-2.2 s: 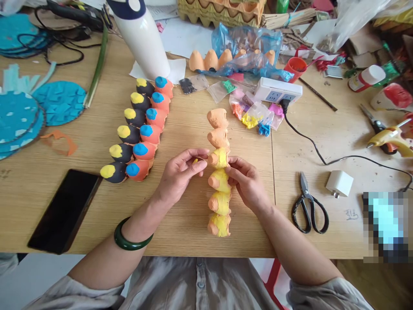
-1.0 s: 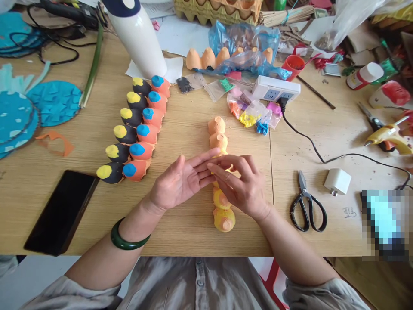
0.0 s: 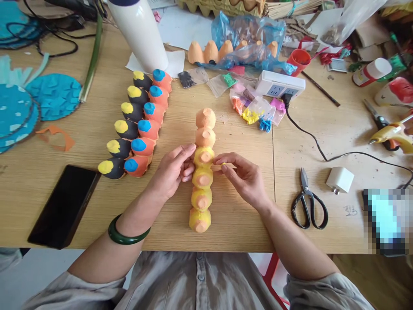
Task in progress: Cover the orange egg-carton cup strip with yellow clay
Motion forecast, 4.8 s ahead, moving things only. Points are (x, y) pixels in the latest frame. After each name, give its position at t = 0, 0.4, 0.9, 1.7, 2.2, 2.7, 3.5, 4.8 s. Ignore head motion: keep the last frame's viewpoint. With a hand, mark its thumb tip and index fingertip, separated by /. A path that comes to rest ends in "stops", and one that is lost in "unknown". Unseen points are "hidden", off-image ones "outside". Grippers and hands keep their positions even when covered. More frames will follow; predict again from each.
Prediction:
orange egg-carton strip partly covered in yellow clay: (203, 169) (203, 178) (203, 178) (200, 177) (201, 177) (202, 184) (197, 187) (198, 187)
small piece of yellow clay: (223, 164) (232, 157) (232, 157) (226, 161) (226, 164) (225, 162) (220, 166) (225, 164)
left hand: (201, 145)/(200, 152) (207, 153)/(206, 157) (203, 151)/(207, 156) (201, 150)/(204, 155) (207, 158)/(212, 155) (213, 163)/(211, 160) (216, 173)/(223, 160) (211, 166)/(214, 166)
right hand: (221, 164)/(217, 164) (229, 157)/(232, 156) (229, 157)/(229, 153) (223, 163)/(222, 159) (224, 166)/(225, 163) (224, 163)/(223, 161) (220, 166)/(217, 166) (221, 169)/(218, 164)

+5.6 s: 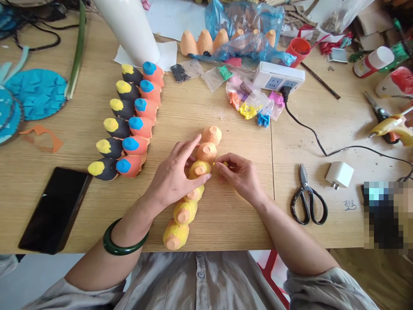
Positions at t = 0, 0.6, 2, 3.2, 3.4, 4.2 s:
small piece of yellow clay: (225, 164) (229, 163) (223, 178) (220, 180) (219, 182) hidden
left hand: (209, 174)/(203, 136) (208, 165)/(209, 141) (209, 168)/(211, 154) (210, 171)/(217, 156) (211, 174)/(216, 155) (206, 171)/(219, 157)
right hand: (211, 162)/(215, 166) (215, 164)/(215, 164) (214, 163)/(211, 177) (210, 167)/(220, 186) (208, 167)/(221, 188) (207, 170)/(217, 185)

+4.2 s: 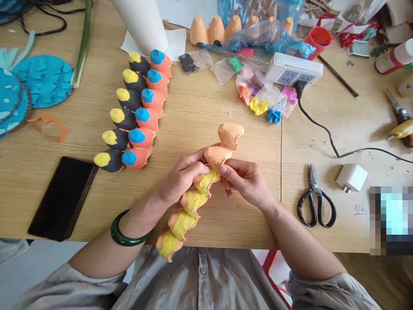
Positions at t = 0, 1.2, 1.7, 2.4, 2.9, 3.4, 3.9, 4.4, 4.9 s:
orange egg-carton strip partly covered in yellow clay: (201, 189) (200, 186) (198, 185) (200, 187) (197, 178) (199, 170) (203, 176) (203, 180) (203, 180)
small piece of yellow clay: hidden (228, 178) (229, 176) (228, 168) (228, 162) hidden hidden hidden hidden
left hand: (213, 167)/(227, 153) (209, 162)/(218, 148) (208, 160)/(216, 154) (210, 163)/(221, 147) (205, 154)/(212, 139) (207, 141)/(204, 121) (200, 135)/(199, 127) (176, 135)/(181, 132) (198, 142)/(199, 132)
right hand: (216, 167)/(224, 182) (225, 159)/(230, 181) (219, 166)/(225, 178) (211, 175)/(216, 180) (226, 155)/(222, 159) (234, 146)/(234, 150) (224, 158)/(222, 150) (225, 154)/(224, 148) (226, 153)/(225, 147)

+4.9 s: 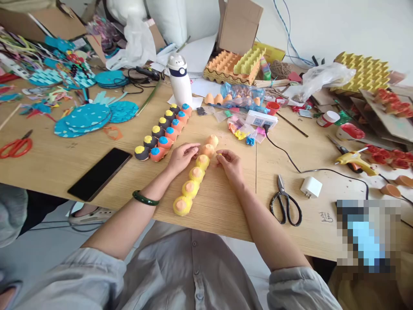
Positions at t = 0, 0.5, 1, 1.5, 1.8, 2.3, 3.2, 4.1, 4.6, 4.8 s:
left hand: (199, 148)/(201, 145) (204, 149)/(209, 146) (212, 153)/(215, 145) (210, 151)/(212, 151) (209, 150)/(211, 151) (209, 151)/(213, 149) (210, 152)/(212, 149) (205, 151)/(208, 144) (203, 146)/(206, 141) (204, 145)/(204, 146)
right hand: (215, 152)/(216, 153) (217, 145)/(220, 145) (220, 145)/(219, 155) (216, 149)/(212, 162) (212, 150)/(210, 160) (213, 149)/(212, 161) (212, 148)/(211, 160) (218, 146)/(218, 153) stops

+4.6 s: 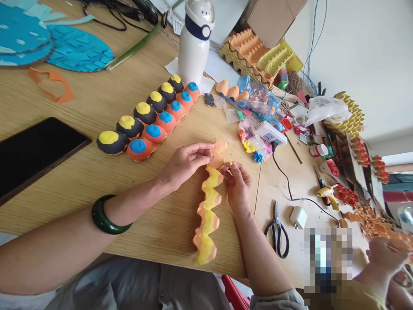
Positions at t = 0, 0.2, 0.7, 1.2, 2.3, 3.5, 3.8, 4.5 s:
orange egg-carton strip partly covered in yellow clay: (210, 198) (213, 194) (213, 195) (212, 200) (206, 206) (225, 208) (217, 211) (208, 208)
small piece of yellow clay: (230, 163) (230, 165) (233, 164) (223, 167) (218, 169) hidden hidden hidden
left hand: (213, 158)/(214, 148) (215, 157)/(211, 155) (216, 160)/(212, 157) (221, 162)/(219, 163) (225, 163)/(218, 164) (226, 178)/(214, 149) (225, 178)/(223, 142) (225, 171)/(223, 145)
right hand: (232, 163)/(229, 168) (232, 164)/(228, 169) (234, 165)/(231, 168) (225, 171)/(224, 172) (233, 163)/(221, 161) (232, 162)/(225, 166) (232, 164)/(222, 167) (226, 164)/(221, 170)

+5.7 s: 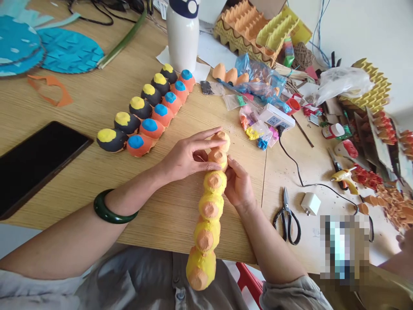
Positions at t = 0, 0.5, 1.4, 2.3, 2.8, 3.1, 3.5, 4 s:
orange egg-carton strip partly covered in yellow clay: (212, 201) (218, 206) (222, 194) (221, 195) (223, 196) (216, 194) (203, 197) (194, 197)
left hand: (223, 168)/(229, 144) (221, 170)/(226, 153) (227, 155)/(219, 157) (226, 152)/(224, 164) (225, 163)/(213, 137) (226, 167)/(217, 142) (226, 166)/(222, 145) (226, 151)/(222, 153)
right hand: (226, 154)/(222, 158) (225, 158)/(220, 160) (235, 154)/(228, 155) (230, 157)/(223, 161) (236, 153)/(233, 159) (235, 155)/(232, 162) (229, 157)/(221, 169) (226, 157)/(223, 170)

